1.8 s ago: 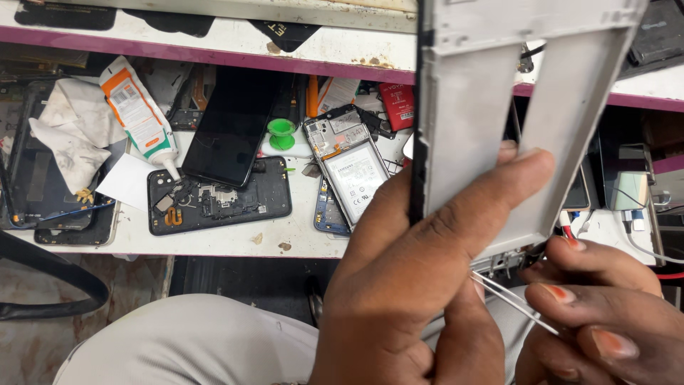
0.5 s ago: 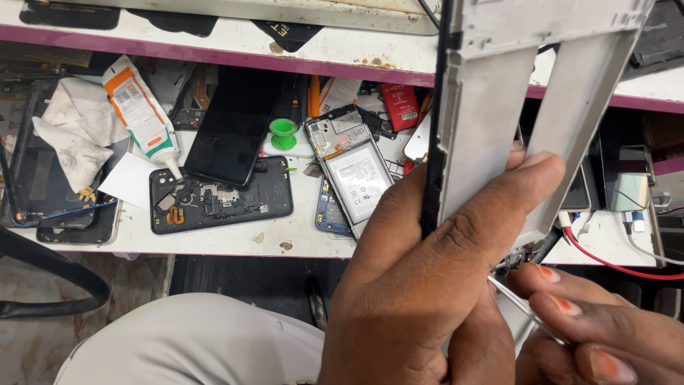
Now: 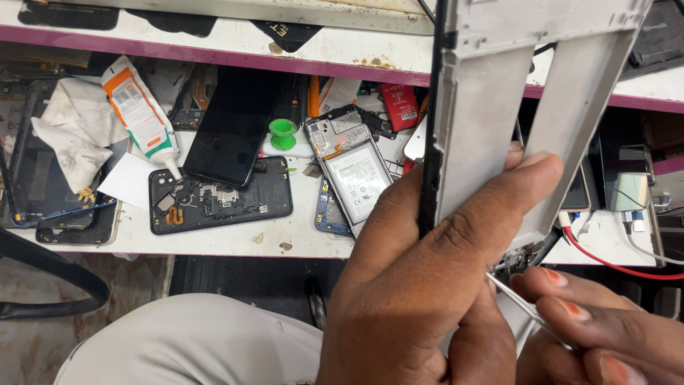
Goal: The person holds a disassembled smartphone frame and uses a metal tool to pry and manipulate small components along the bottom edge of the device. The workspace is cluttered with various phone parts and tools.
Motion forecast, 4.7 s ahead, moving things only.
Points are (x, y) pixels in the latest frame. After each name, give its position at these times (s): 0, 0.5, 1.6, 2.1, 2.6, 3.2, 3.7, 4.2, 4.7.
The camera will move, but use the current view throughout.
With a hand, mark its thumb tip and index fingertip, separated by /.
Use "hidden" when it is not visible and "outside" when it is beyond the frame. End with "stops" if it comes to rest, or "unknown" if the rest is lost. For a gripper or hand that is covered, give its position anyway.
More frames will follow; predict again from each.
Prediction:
silver phone mid-frame: (531, 102) (532, 103) (529, 105) (457, 107) (425, 117) (428, 102) (580, 105) (525, 119) (485, 95)
metal tweezers: (534, 313) (535, 311) (536, 313) (620, 300) (629, 276) (634, 273) (622, 336) (633, 346) (664, 311)
left hand: (471, 252)/(553, 159) (463, 264)/(554, 169) (509, 230)/(554, 168) (454, 308)/(499, 146) (488, 258)/(473, 142) (468, 248)/(460, 108) (552, 254)/(586, 178) (517, 273)/(532, 162) (532, 295)/(521, 127)
right hand: (572, 304)/(535, 290) (572, 301)/(538, 302) (568, 304)/(531, 304) (661, 322)/(651, 300) (663, 292)/(642, 280) (675, 294)/(647, 274) (547, 290)/(554, 228) (561, 291)/(588, 258) (675, 321)/(661, 296)

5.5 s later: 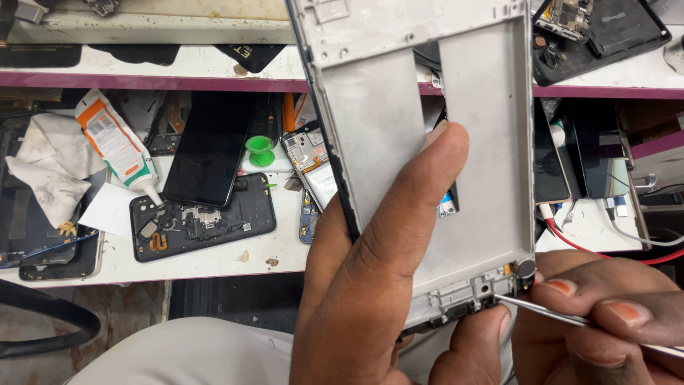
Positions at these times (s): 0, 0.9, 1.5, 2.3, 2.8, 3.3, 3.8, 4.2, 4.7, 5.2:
silver phone mid-frame: (427, 112) (417, 117) (354, 136) (250, 157) (35, 124) (136, 121) (151, 154) (155, 155) (157, 189) (160, 176)
metal tweezers: (593, 324) (591, 319) outside (479, 193) (481, 180) (465, 184) (454, 190) (447, 173) stops
phone chassis with white battery: (313, 171) (313, 171) (313, 171) (313, 171) (313, 171) (313, 171) (313, 171) (313, 171) (313, 171) (306, 217)
left hand: (498, 290)/(458, 157) (485, 303)/(435, 160) (382, 232)/(345, 145) (263, 225)/(183, 122) (51, 208)/outside (116, 180)/outside (155, 200)/(147, 109) (155, 222)/(177, 193) (155, 235)/(166, 213) (185, 194)/(161, 181)
right hand: (620, 327)/(624, 315) (597, 321)/(597, 322) outside/(672, 238) (466, 208)/(479, 199) (474, 204)/(481, 172) (468, 198)/(466, 184) (462, 204)/(466, 177) (462, 205)/(465, 181) (358, 243)/(387, 194) (328, 252)/(374, 182)

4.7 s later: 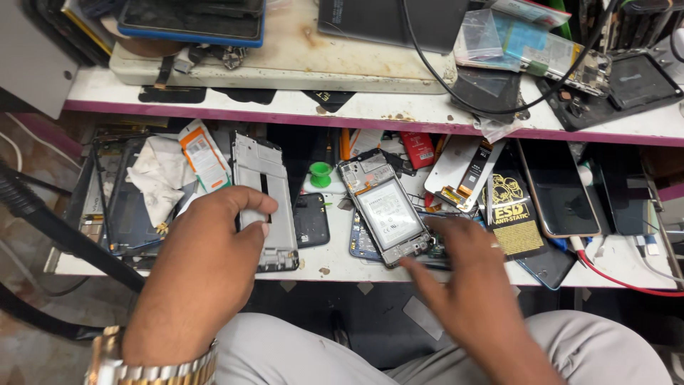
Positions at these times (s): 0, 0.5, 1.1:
silver phone mid-frame: (264, 201) (264, 193) (297, 177)
phone chassis with white battery: (385, 207) (381, 213) (435, 260)
left hand: (254, 237)/(260, 222) (276, 208)/(256, 198) (409, 268)/(396, 207)
right hand: (407, 259)/(434, 219) (380, 266)/(423, 208) (519, 307)/(474, 262)

